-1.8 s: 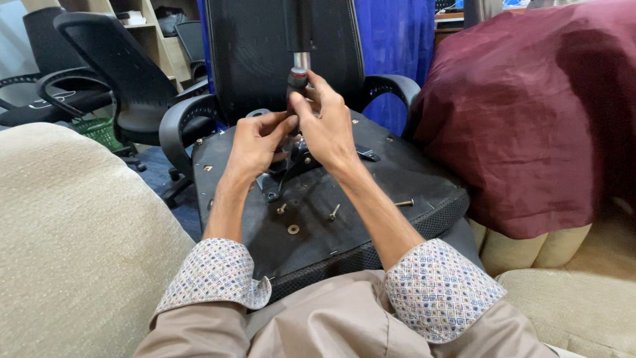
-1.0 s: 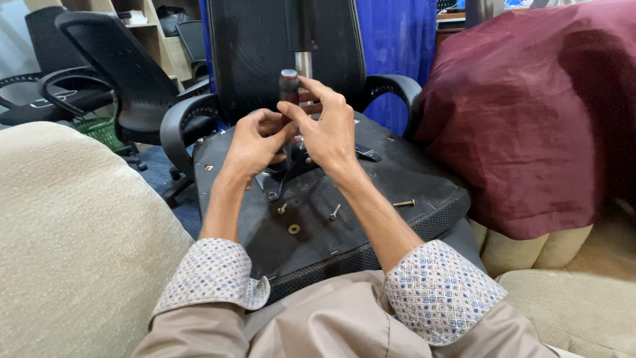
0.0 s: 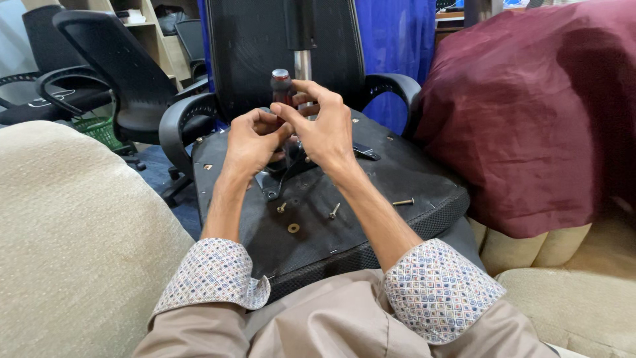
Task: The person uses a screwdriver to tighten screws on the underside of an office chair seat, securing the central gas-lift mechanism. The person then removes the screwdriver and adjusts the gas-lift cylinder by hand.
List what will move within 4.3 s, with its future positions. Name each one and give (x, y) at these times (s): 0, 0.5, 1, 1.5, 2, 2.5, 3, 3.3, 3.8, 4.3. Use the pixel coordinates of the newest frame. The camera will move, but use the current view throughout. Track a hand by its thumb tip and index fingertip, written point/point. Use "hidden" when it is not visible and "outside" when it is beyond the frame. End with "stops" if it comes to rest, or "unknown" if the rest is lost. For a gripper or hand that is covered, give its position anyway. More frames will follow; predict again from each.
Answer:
left hand: (291, 122)/(285, 123) (288, 124)/(285, 119) (292, 117)/(292, 116) (293, 121)/(296, 120) (290, 135)/(293, 123) (294, 130)/(284, 128) (293, 127)/(286, 118) (292, 127)/(293, 116) (292, 122)/(295, 114) (290, 128)/(288, 115)
right hand: (277, 109)/(292, 83) (271, 112)/(288, 85) (289, 99)/(295, 82) (292, 98)/(300, 76) (271, 111)/(278, 64) (278, 106)/(293, 75) (278, 108)/(294, 72) (285, 98)/(297, 63) (285, 102)/(297, 64) (283, 98)/(289, 63)

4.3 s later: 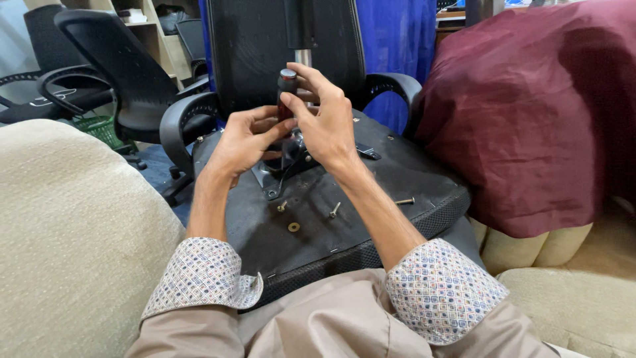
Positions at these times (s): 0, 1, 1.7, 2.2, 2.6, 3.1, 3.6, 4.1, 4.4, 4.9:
right hand: (281, 94)/(287, 59) (269, 107)/(282, 84) (287, 99)/(298, 80) (276, 102)/(291, 84) (280, 98)/(291, 77) (278, 97)/(289, 67) (282, 97)/(289, 70) (294, 90)/(295, 74) (275, 105)/(289, 84) (267, 105)/(284, 84)

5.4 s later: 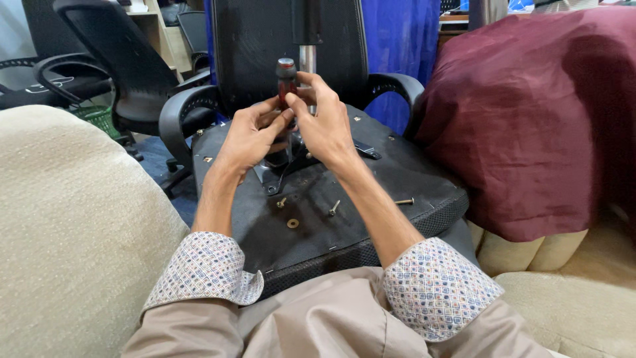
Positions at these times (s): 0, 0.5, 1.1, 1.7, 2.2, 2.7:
left hand: (289, 114)/(290, 99) (287, 110)/(284, 105) (290, 120)/(280, 112) (290, 121)/(278, 121) (216, 130)/(212, 130) (220, 160)/(200, 181)
right hand: (289, 94)/(296, 71) (272, 86)/(283, 62) (268, 105)/(286, 77) (272, 106)/(286, 87) (291, 76)/(308, 45) (284, 85)/(298, 56)

